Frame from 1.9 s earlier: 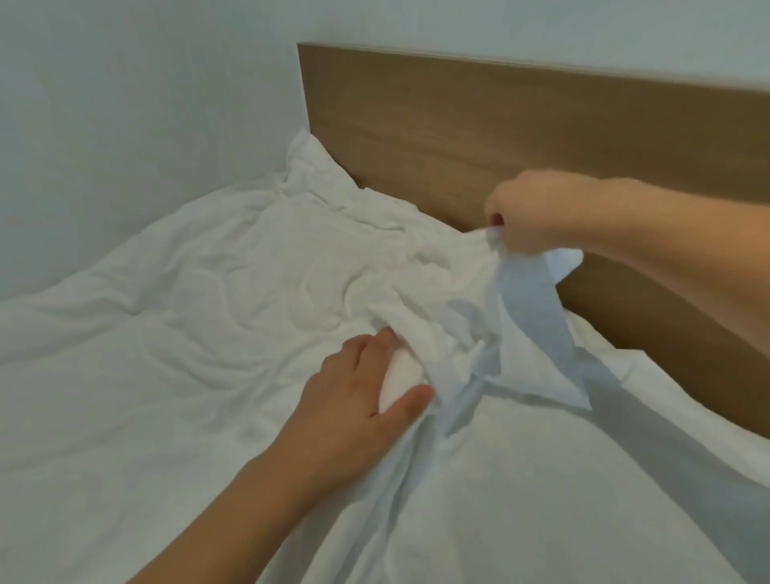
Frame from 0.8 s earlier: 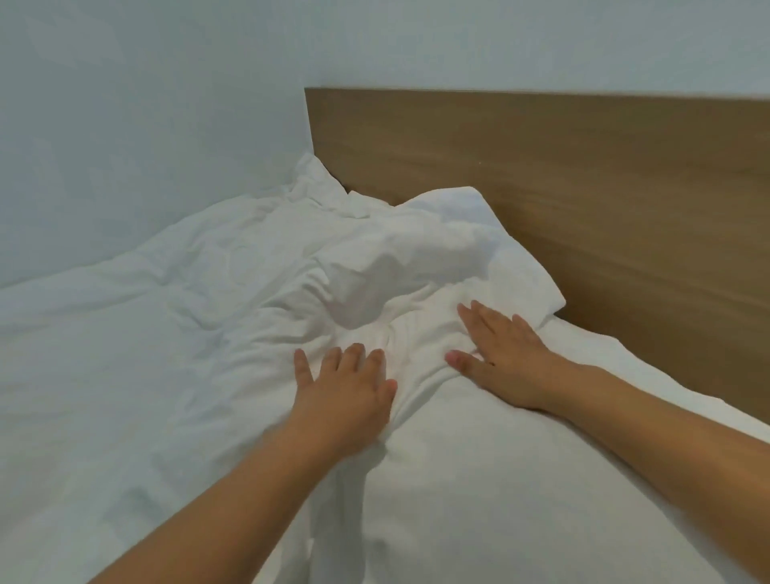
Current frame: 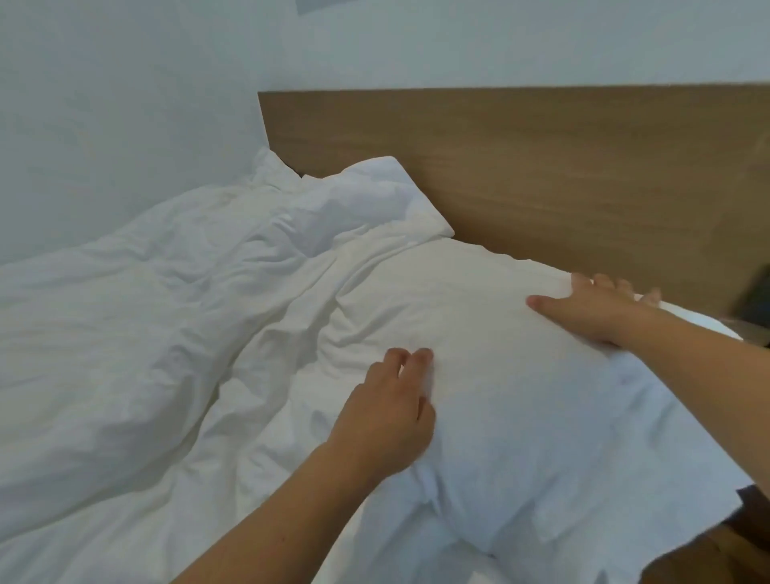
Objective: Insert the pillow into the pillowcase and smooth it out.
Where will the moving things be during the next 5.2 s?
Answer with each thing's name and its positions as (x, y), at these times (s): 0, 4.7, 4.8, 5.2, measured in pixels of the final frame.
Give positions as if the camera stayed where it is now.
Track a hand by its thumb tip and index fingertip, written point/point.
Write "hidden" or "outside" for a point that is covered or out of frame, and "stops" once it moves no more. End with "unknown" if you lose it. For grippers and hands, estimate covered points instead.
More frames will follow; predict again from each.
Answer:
white duvet: (156, 337) (79, 441) (45, 423) (9, 426)
white pillow: (517, 385) outside stops
left hand: (424, 393)/(430, 347) outside outside outside

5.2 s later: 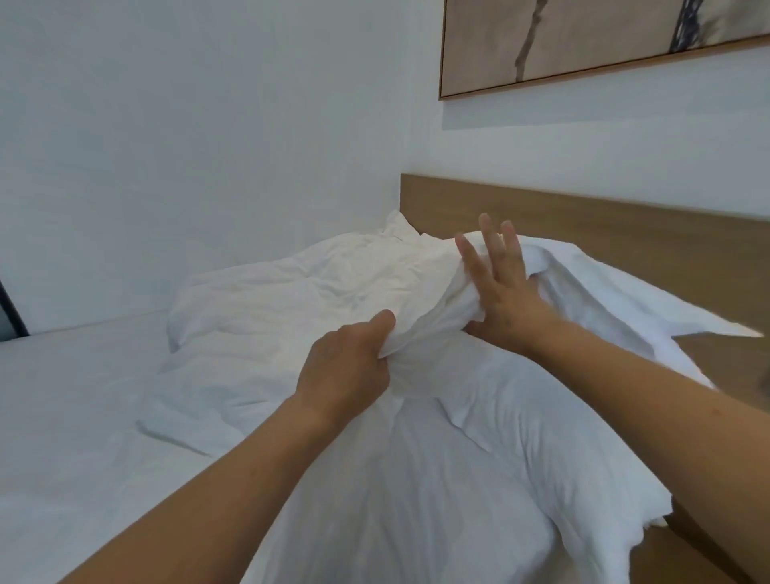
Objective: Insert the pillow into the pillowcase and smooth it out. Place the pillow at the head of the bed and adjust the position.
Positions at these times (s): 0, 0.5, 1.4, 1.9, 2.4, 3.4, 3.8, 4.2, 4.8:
white duvet: (313, 331) (312, 370) outside outside outside outside outside outside (144, 132)
left hand: (373, 347)/(381, 333) (421, 464)/(378, 365) outside outside outside outside unknown
right hand: (451, 324)/(458, 237) (486, 222)/(482, 224) outside unknown

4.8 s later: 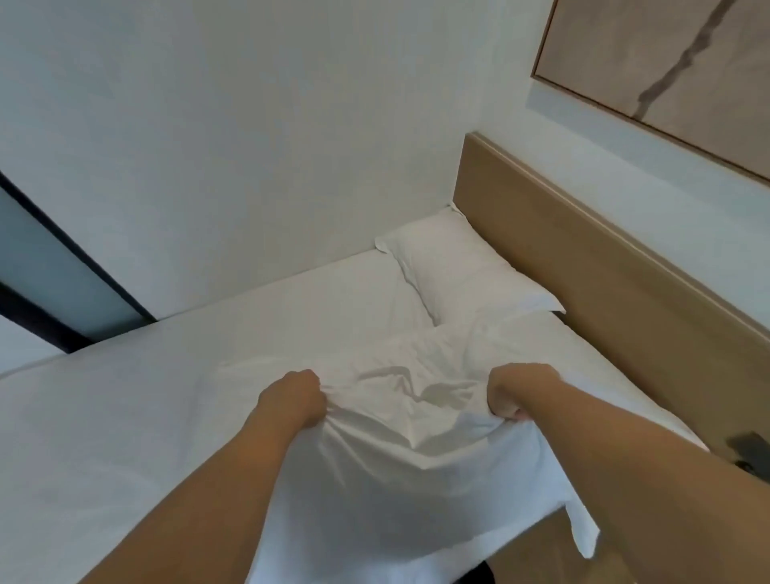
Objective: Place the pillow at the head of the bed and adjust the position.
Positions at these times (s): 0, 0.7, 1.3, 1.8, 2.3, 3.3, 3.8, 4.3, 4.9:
white duvet: (397, 458) (388, 438) (348, 453) (329, 470) (277, 486) (264, 488) (258, 494) (257, 503) (237, 490)
left hand: (314, 391)/(314, 387) (356, 422)/(330, 386) (306, 442)/(312, 435) (274, 551)/(258, 502) (211, 528)/(216, 503) unknown
right hand: (515, 405)/(511, 398) (453, 383)/(452, 373) (341, 436)/(338, 415) (352, 420)/(356, 427) (264, 425)/(278, 401) (294, 401)/(303, 385) (303, 427)/(301, 412) (314, 447)/(323, 432) (195, 431)/(209, 403)

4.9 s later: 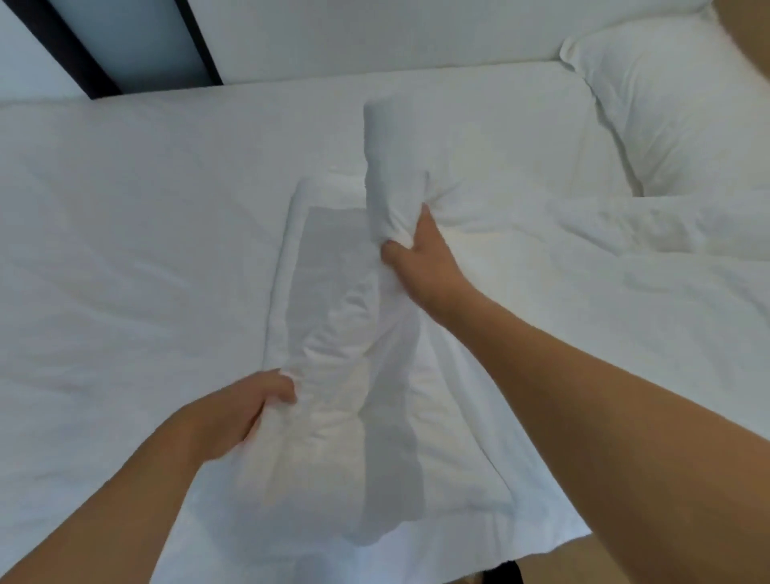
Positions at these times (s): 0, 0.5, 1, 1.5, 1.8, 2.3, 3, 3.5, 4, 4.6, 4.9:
white duvet: (457, 373) (490, 321) (430, 316) (466, 341) (466, 341) outside (664, 335) outside outside hidden hidden
left hand: (305, 397)/(314, 389) (368, 276)/(307, 261) (321, 168)/(310, 172) (611, 270)/(601, 239) outside outside/(768, 271) outside/(743, 269) outside outside unknown
right hand: (380, 248)/(395, 205) (462, 369)/(459, 333) (496, 304)/(506, 257) outside outside outside (729, 301)/(719, 293) outside outside outside outside

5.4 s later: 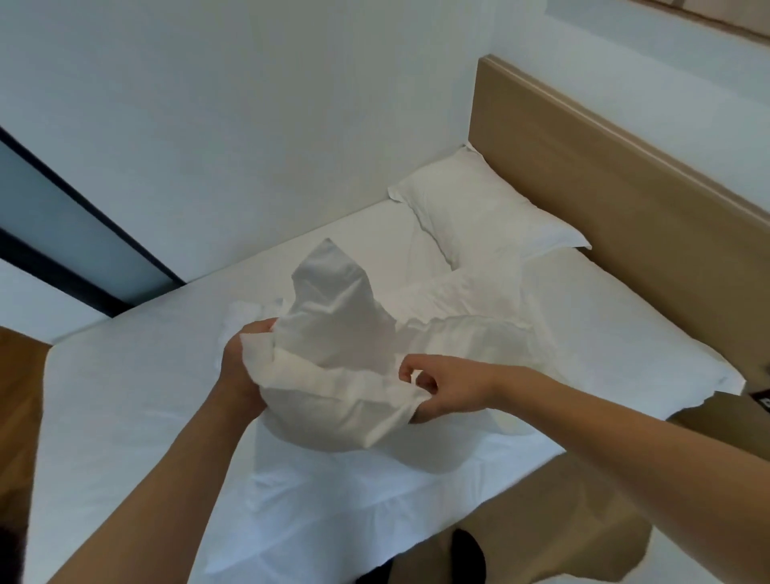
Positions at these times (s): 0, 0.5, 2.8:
white duvet: (361, 415) (389, 413) (395, 377)
left hand: (308, 342)/(298, 343) (335, 334)/(351, 354) (408, 417)/(405, 410)
right hand: (404, 420)/(399, 393) (425, 339)/(421, 350) (457, 437)/(450, 426)

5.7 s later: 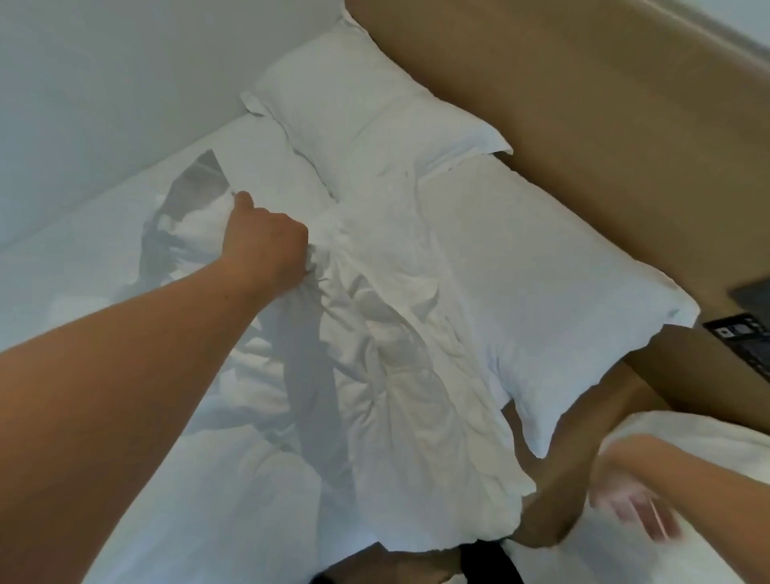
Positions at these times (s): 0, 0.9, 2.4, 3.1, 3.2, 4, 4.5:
white duvet: (289, 409) (331, 367) (297, 369) (304, 413) (311, 426) (306, 506) (281, 533)
left hand: (298, 250)/(282, 259) (352, 252)/(347, 245) (423, 395)/(406, 375) (443, 479)/(417, 425) (440, 482)/(407, 426) (430, 519)/(410, 476) (401, 545)/(394, 504)
right hand: (550, 450)/(563, 436) (428, 310)/(432, 323) (468, 331)/(463, 337) (509, 426)/(495, 414) (503, 434)/(481, 416) (496, 474)/(502, 460) (507, 494)/(529, 466)

